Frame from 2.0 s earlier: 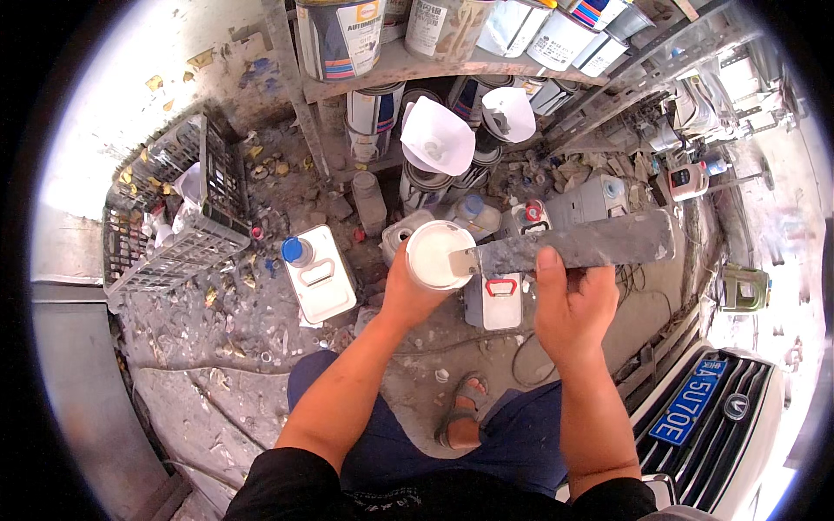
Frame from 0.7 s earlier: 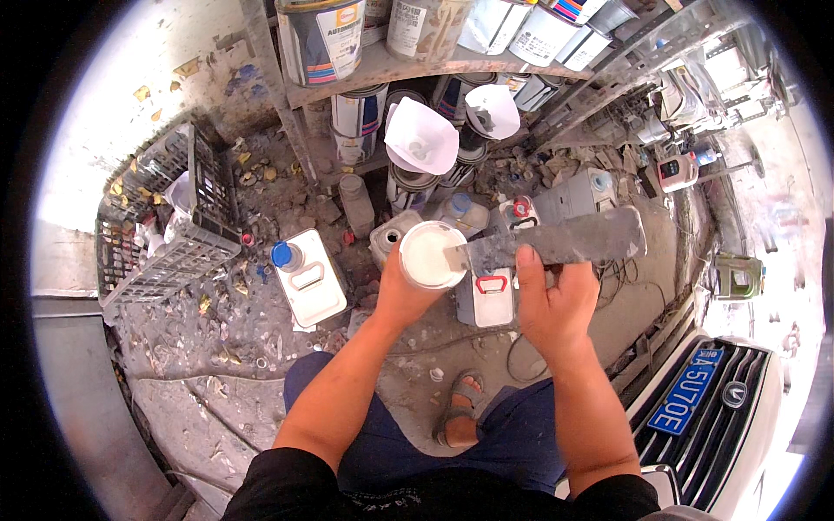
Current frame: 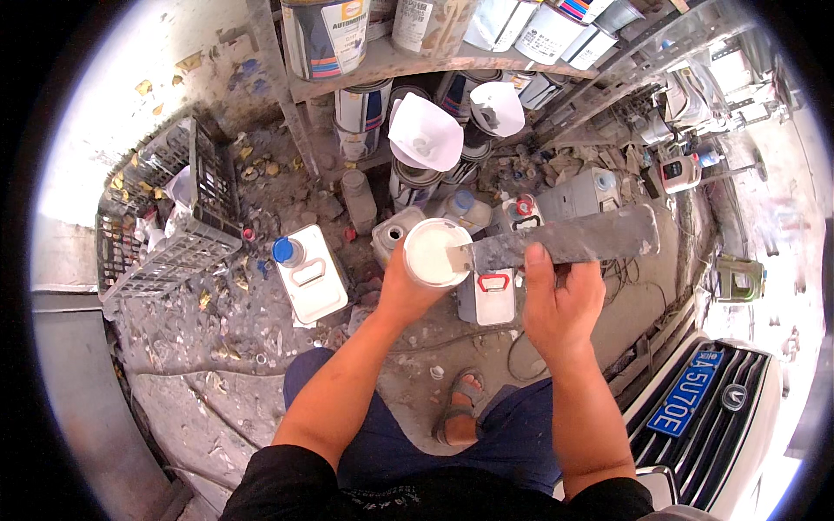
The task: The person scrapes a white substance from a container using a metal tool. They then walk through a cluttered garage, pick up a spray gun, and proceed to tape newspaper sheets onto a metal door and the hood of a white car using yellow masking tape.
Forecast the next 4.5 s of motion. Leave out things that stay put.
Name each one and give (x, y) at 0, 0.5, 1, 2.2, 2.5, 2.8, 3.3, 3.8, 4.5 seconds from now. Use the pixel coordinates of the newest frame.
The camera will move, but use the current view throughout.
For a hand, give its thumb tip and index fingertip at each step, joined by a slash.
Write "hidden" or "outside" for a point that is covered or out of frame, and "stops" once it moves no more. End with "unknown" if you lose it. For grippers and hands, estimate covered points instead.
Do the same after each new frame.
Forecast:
flat metal stirring stick: (554, 242) (555, 230) (583, 230) (569, 237) (552, 234) (562, 240) (552, 249) (525, 226) (530, 210)
right hand: (533, 252)/(545, 237) (534, 244)/(540, 225) (579, 242)/(578, 208) (586, 233)/(580, 225) (538, 244)/(544, 241) (563, 240)/(565, 228) (536, 254)/(542, 241) (497, 252)/(492, 233) (504, 244)/(505, 224)

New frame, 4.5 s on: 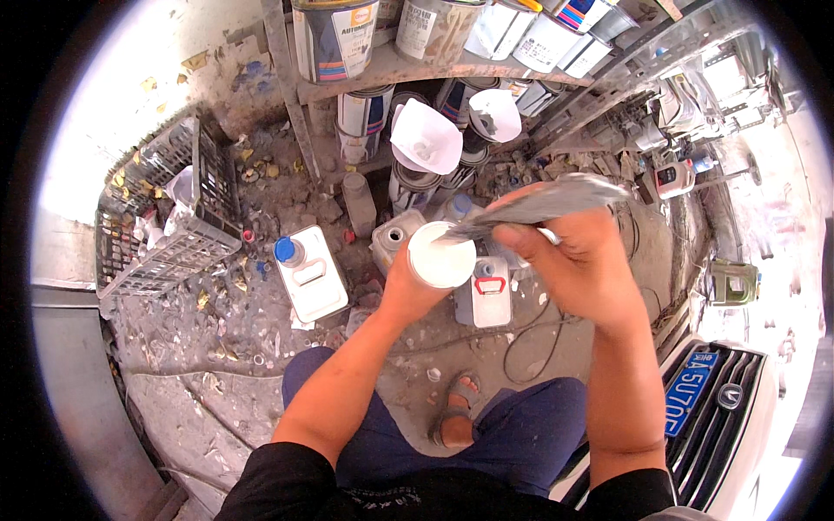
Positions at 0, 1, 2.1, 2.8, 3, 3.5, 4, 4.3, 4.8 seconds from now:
flat metal stirring stick: (529, 208) (531, 273) (562, 221) (547, 234) (547, 251) (547, 244) (573, 237) stops
right hand: (505, 240)/(506, 221) (514, 279)/(497, 265) (536, 238)/(540, 229) (527, 245)/(535, 235) (530, 257)/(536, 249) (531, 251)/(537, 244) (634, 234)/(627, 222) (655, 241)/(651, 230) (653, 248)/(648, 239)

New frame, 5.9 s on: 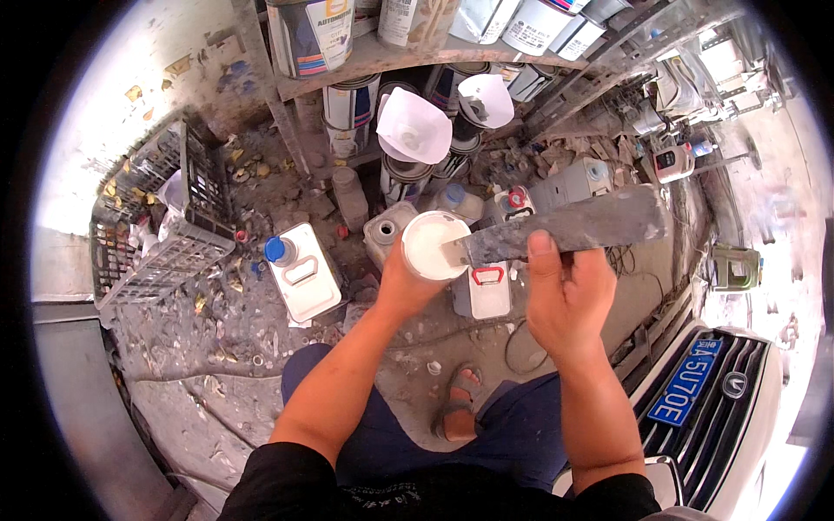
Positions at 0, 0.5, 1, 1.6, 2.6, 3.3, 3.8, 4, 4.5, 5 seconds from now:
plastic cup of white paint: (437, 246) (435, 246) (434, 246) (433, 246) (435, 247) (436, 251) (439, 254) (441, 255) (444, 266) (452, 273)
flat metal stirring stick: (555, 229) (546, 224) (545, 223) (542, 226) (570, 208) (557, 208) (533, 257) (565, 202) (560, 268) (534, 293)
left hand: (461, 267)/(438, 226) (460, 265)/(436, 224) (459, 266)/(438, 226) (458, 265)/(434, 223) (459, 264)/(438, 227) (460, 268)/(442, 230) (464, 271)/(450, 236) (466, 270)/(451, 236) (470, 285)/(455, 246) (475, 297)/(464, 258)
right hand: (536, 240)/(546, 228) (525, 234)/(539, 226) (524, 236)/(534, 228) (519, 238)/(528, 230) (567, 208)/(570, 208) (537, 233)/(529, 219) (511, 272)/(494, 257) (534, 236)/(536, 224) (537, 285)/(527, 270) (513, 305)/(506, 290)

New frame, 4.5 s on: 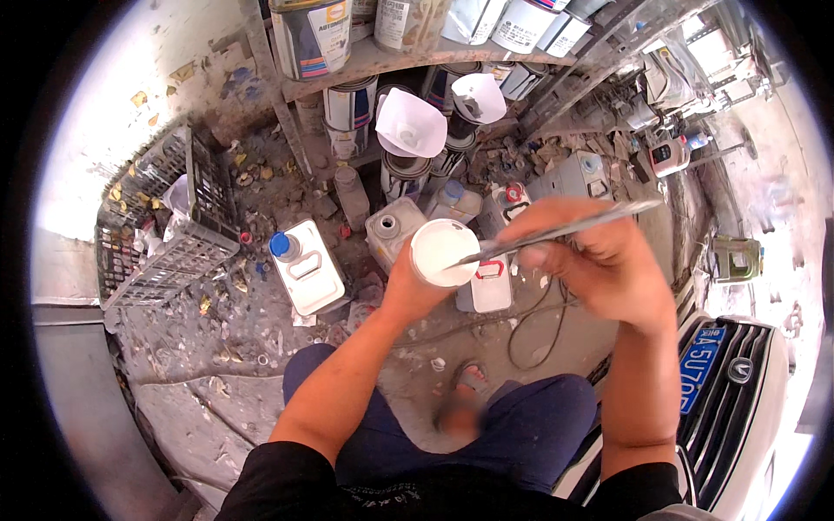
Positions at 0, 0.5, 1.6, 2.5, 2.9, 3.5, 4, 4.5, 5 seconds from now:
plastic cup of white paint: (444, 253) (452, 260) (462, 254) (462, 253) (464, 252) (467, 254) stops
flat metal stirring stick: (550, 234) (527, 259) (584, 225) (594, 243) (574, 251) (573, 268) (576, 258) (582, 241) (589, 236)
left hand: (469, 270)/(454, 233) (475, 282)/(463, 245) (481, 277)/(459, 234) stops
right hand: (530, 252)/(519, 237) (507, 273)/(500, 257) (557, 242)/(567, 238) (573, 250)/(582, 239) (558, 256)/(569, 244) (563, 269)/(567, 261) (564, 261)/(568, 255) (566, 249)/(574, 242) (567, 248)/(577, 240)

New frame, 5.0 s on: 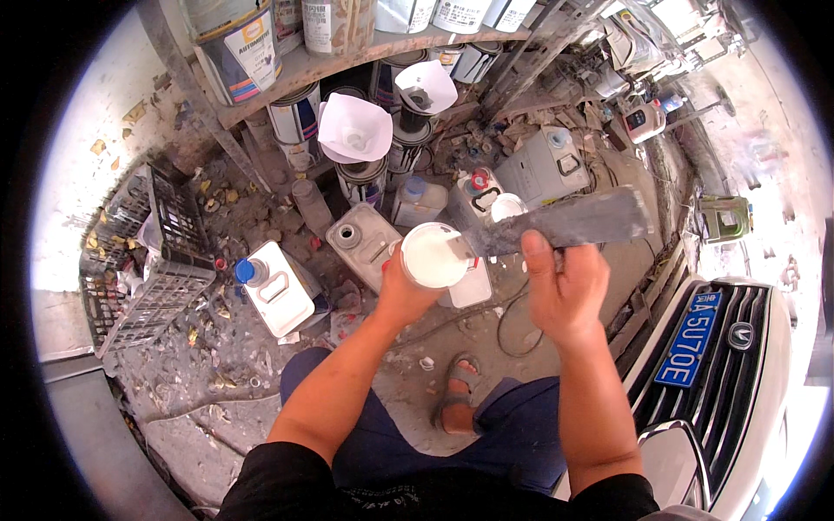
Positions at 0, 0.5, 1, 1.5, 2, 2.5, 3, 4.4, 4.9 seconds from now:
flat metal stirring stick: (550, 227) (557, 212) (558, 236) (479, 216) (509, 176) (531, 235) (492, 269) (540, 238) (536, 239)
right hand: (526, 243)/(537, 233) (525, 235)/(538, 224) (530, 247)/(540, 243) (459, 249)/(470, 236) (483, 214)/(501, 214) (498, 257)/(495, 246) (476, 276)/(461, 261) (526, 243)/(536, 233) (524, 244)/(531, 235)

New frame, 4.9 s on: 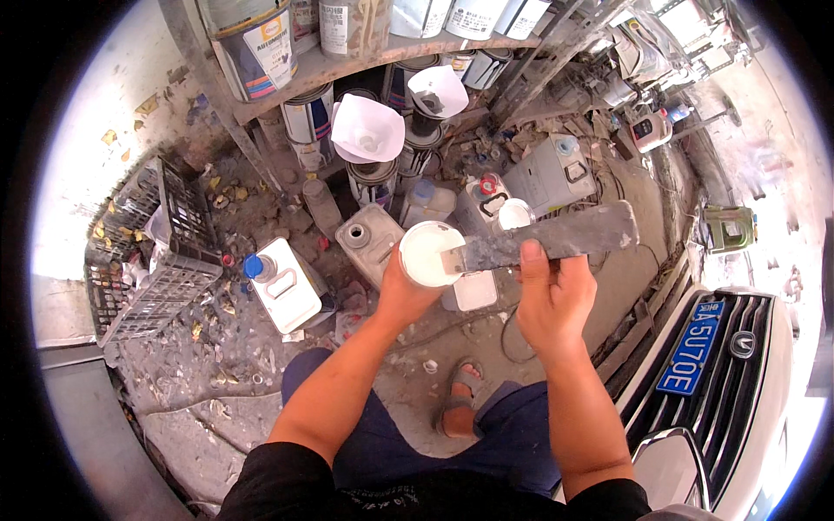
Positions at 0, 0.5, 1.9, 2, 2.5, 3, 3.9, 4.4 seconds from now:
flat metal stirring stick: (541, 241) (571, 237) (525, 242) (520, 243) (517, 250) (549, 238) (550, 229) (540, 256)
right hand: (529, 245)/(536, 237) (644, 235)/(638, 226) (586, 241)/(580, 241) (577, 243)/(571, 245) (567, 249)/(562, 253) (611, 234)/(607, 237) (620, 229)/(615, 229) (597, 250)/(589, 246)

